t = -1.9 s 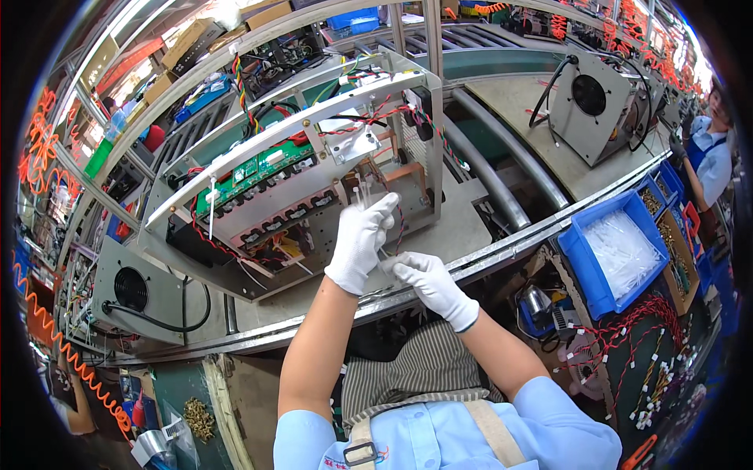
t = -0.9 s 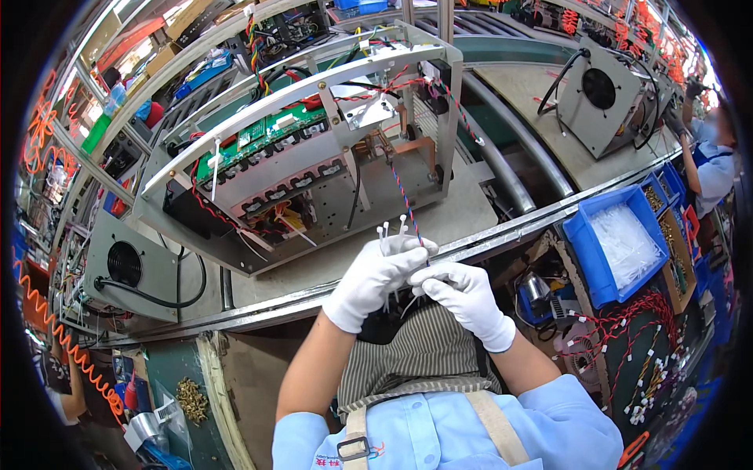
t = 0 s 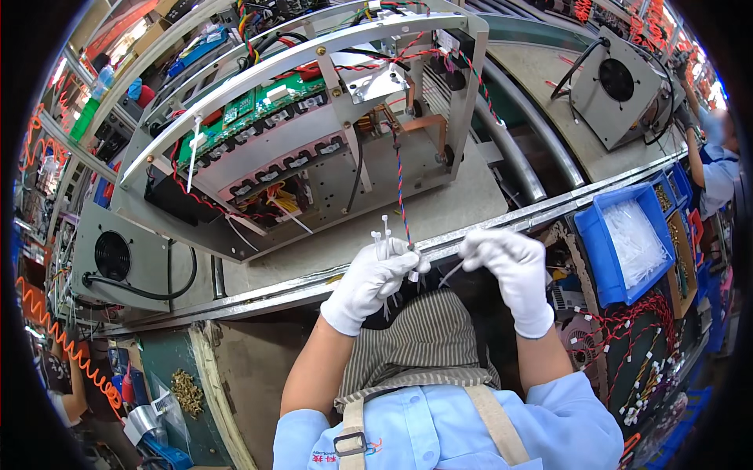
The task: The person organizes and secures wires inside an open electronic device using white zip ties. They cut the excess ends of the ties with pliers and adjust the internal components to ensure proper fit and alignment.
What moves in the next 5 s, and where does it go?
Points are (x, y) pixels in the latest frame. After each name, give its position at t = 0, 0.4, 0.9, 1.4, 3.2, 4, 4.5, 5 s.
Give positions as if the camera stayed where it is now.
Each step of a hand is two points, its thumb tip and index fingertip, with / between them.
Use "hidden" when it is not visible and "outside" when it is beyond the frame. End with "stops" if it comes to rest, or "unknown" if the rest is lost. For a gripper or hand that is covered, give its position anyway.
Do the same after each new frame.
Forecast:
single white zip tie: (452, 274) (454, 232) (430, 239) (420, 252) (434, 281) hidden hidden hidden
left hand: (415, 258)/(419, 260) (413, 258)/(417, 258) (419, 258)/(419, 256) (419, 257)/(413, 259) (422, 280)/(427, 274) (417, 255)/(391, 208) (415, 247)/(409, 236) (429, 264)/(429, 257)
right hand: (479, 248)/(468, 238) (471, 219)/(462, 205) (450, 227)/(443, 212) (435, 241)/(428, 235) (419, 239)/(415, 225) (415, 242)/(411, 226) (414, 250)/(418, 240) (418, 256)/(415, 241)

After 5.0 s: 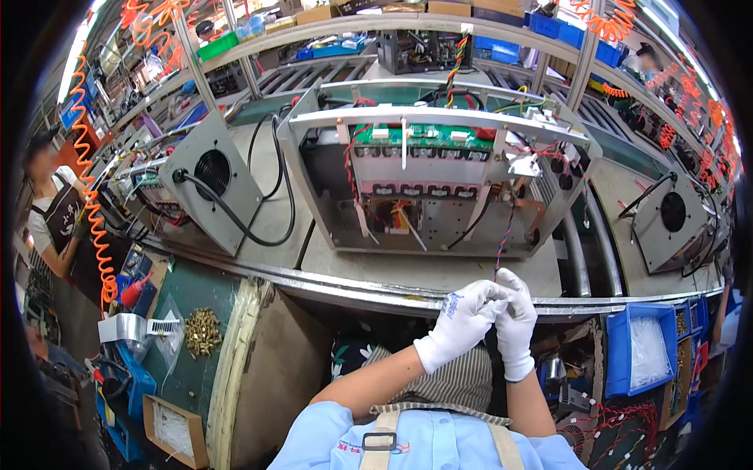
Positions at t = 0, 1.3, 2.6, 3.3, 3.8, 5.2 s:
open grey ARC250 welder chassis: (429, 174) (431, 152) (347, 157) (340, 152) (410, 165) (530, 177)
twisted red and blue wire with white connectors: (504, 241) (461, 252) hidden hidden hidden (279, 229)
left hand: (502, 306)/(502, 302) (326, 135)/(320, 136) (196, 196)/(190, 176) (347, 198)/(329, 182) (333, 188)/(311, 191) (446, 197)/(443, 194)
right hand: (490, 301)/(492, 288) (543, 168)/(529, 164) (463, 188)/(459, 171) (410, 66)/(412, 64) (535, 103)/(538, 101) (635, 154)/(630, 158)

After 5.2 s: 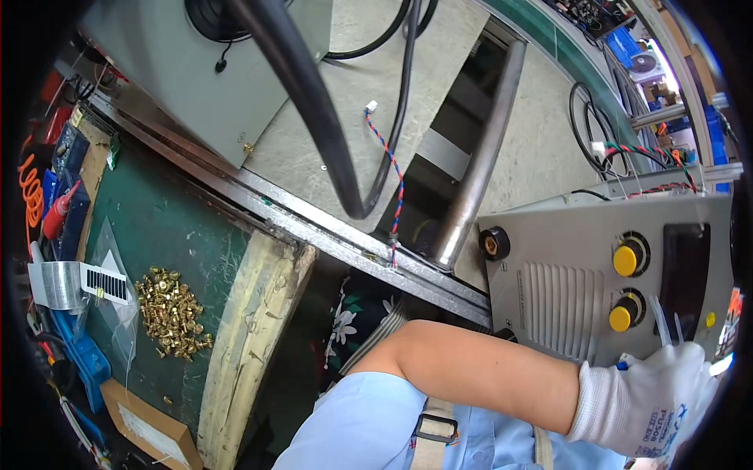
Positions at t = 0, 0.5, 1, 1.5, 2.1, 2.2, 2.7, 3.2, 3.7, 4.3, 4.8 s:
open grey ARC250 welder chassis: (647, 253) (615, 236) (561, 200) (564, 269) (587, 278) (589, 276) (630, 278) (646, 300) (641, 287) (634, 282) (633, 282)
twisted red and blue wire with white connectors: (400, 182) (400, 182) (392, 188) (422, 257) (378, 212) (350, 194) (344, 194) (392, 175) (398, 191) (433, 239) (455, 250)
bunch of white zip ties: (667, 323) (559, 269) (376, 198) (385, 292) (334, 265) (312, 247) (360, 255) (387, 215) (388, 235) (442, 273) (467, 290)
left hand: (683, 408)/(683, 396) (444, 261)/(461, 236) (412, 227)/(411, 227) (402, 297)/(393, 304) (365, 264)/(374, 270) (341, 252)/(354, 250) (372, 267)/(362, 247) (388, 232)/(369, 236) (399, 250)/(391, 246) (450, 279)/(440, 275) (470, 297)/(468, 284)
right hand: (692, 290)/(686, 280) (694, 271)/(687, 259) (698, 233)/(689, 219) (696, 230)/(689, 219) (690, 262)/(686, 254) (687, 277)/(684, 268) (636, 382)/(650, 364) (609, 406)/(638, 370) (594, 403)/(625, 367) (578, 403)/(616, 365) (575, 406)/(614, 363)

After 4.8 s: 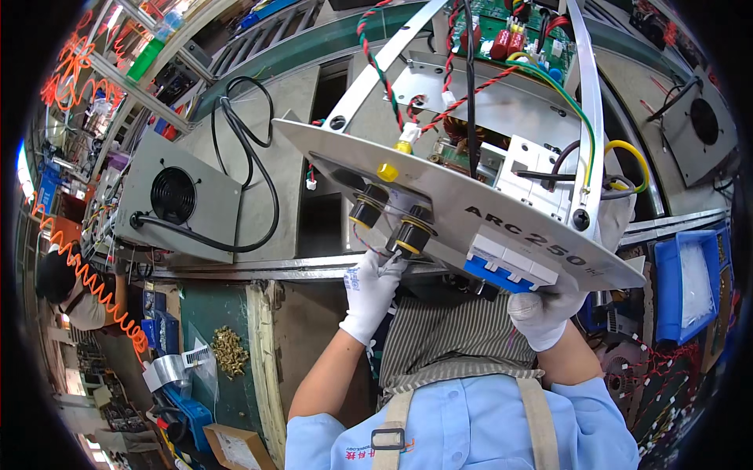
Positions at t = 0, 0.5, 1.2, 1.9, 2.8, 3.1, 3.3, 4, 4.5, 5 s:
open grey ARC250 welder chassis: (476, 135) (474, 136) (583, 127) (587, 125) (572, 108) (566, 112) (566, 115) (563, 107) (551, 109) (533, 120)
twisted red and blue wire with white connectors: (359, 239) (369, 270) (405, 232) (409, 254) (575, 114) (554, 101) (513, 103) (403, 0) (380, 15) (355, 34)
bunch of white zip ties: (392, 260) (416, 273) (438, 248) (451, 259) (591, 136) (593, 134) (563, 136) (420, 10) (391, 31) (335, 75)
left hand: (399, 263)/(391, 255) (429, 270)/(423, 263) (445, 251)/(439, 248) (430, 255)/(428, 249) (587, 145)/(589, 131) (592, 137)/(590, 130) (565, 142)/(567, 138) (439, 18)/(428, 12) (391, 41)/(383, 32) (344, 79)/(332, 71)
right hand: (498, 310)/(558, 226) (499, 303)/(548, 218) (683, 224)/(689, 174) (681, 256)/(665, 215) (701, 167)/(686, 158) (700, 170)/(686, 162) (700, 170)/(686, 159) (689, 165)/(678, 154) (678, 133)/(665, 130) (652, 278)/(658, 262)

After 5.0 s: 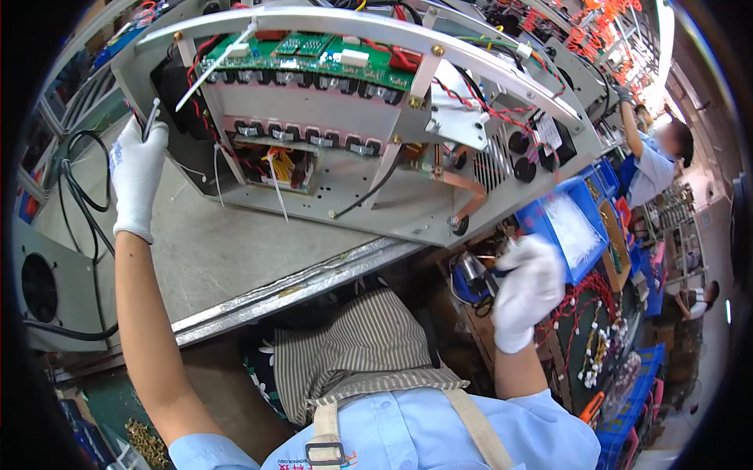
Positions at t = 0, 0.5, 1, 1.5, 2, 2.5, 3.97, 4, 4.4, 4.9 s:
open grey ARC250 welder chassis: (347, 123) (344, 113) (341, 112) (347, 117) (346, 116) (331, 106) stops
twisted red and blue wire with white connectors: (170, 70) (142, 103) (140, 109) hidden hidden hidden hidden hidden hidden (427, 306)
bunch of white zip ties: (149, 120) (160, 112) (156, 117) (150, 125) (146, 132) hidden hidden hidden hidden (369, 396)
green-handled long-nose pliers: hidden hidden hidden hidden hidden (610, 246) (610, 246) (618, 247) (668, 236) (379, 309)
left hand: (157, 124)/(148, 116) (164, 119)/(159, 117) (162, 120)/(160, 116) (156, 126)/(153, 127) (154, 128)/(150, 125) (139, 118)/(136, 110) (131, 131)/(120, 135) (136, 127)/(126, 131) (139, 128)/(136, 127) (402, 335)/(397, 317)
right hand: (514, 243)/(517, 225) (440, 169)/(440, 161) (434, 170)/(435, 164) (441, 189)/(443, 159) (422, 188)/(426, 172) (481, 340)/(468, 320) (628, 248)/(624, 250) (634, 249)/(629, 251) (671, 263)/(663, 252) (428, 352)/(396, 330)

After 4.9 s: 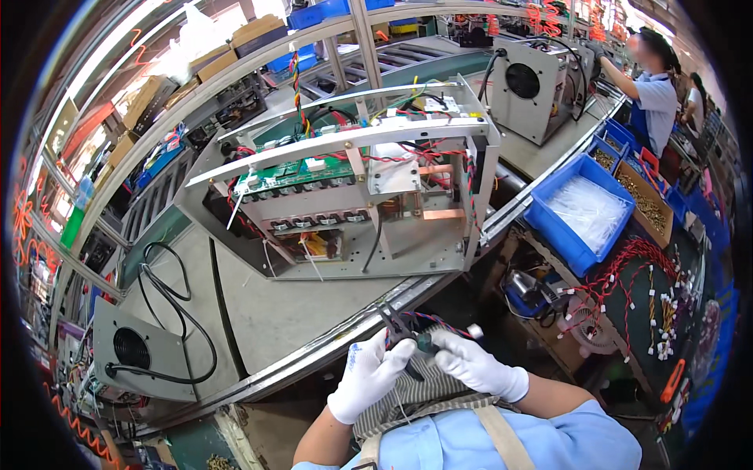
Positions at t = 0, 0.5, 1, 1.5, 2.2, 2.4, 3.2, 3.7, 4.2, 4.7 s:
twisted red and blue wire with white connectors: (435, 320) (329, 296) (334, 295) (339, 293) (346, 295) (349, 298) (348, 297) (344, 298) (371, 231) (386, 226)
bunch of white zip ties: (398, 399) (360, 355) (361, 358) (363, 358) (367, 358) (367, 360) (364, 361) (363, 361) (378, 309) (396, 244)
green-handled long-nose pliers: (408, 334) (415, 278) (413, 267) (408, 261) (452, 248) (453, 250) (414, 267) (410, 257) (415, 259) (431, 261)
left hand: (414, 345)/(415, 334) (344, 312)/(348, 316) (347, 319)/(348, 321) (350, 322)/(352, 325) (356, 321)/(354, 330) (358, 322)/(356, 328) (356, 322)/(356, 327) (351, 323)/(351, 327) (383, 239)/(381, 222) (392, 237)/(391, 218)
right hand: (437, 355)/(418, 345) (439, 273)/(429, 293) (434, 258)/(427, 274) (429, 253)/(416, 268) (442, 269)/(436, 268) (456, 274)/(472, 256) (433, 263)/(419, 280) (432, 253)/(422, 266) (426, 253)/(415, 270) (433, 264)/(427, 281)

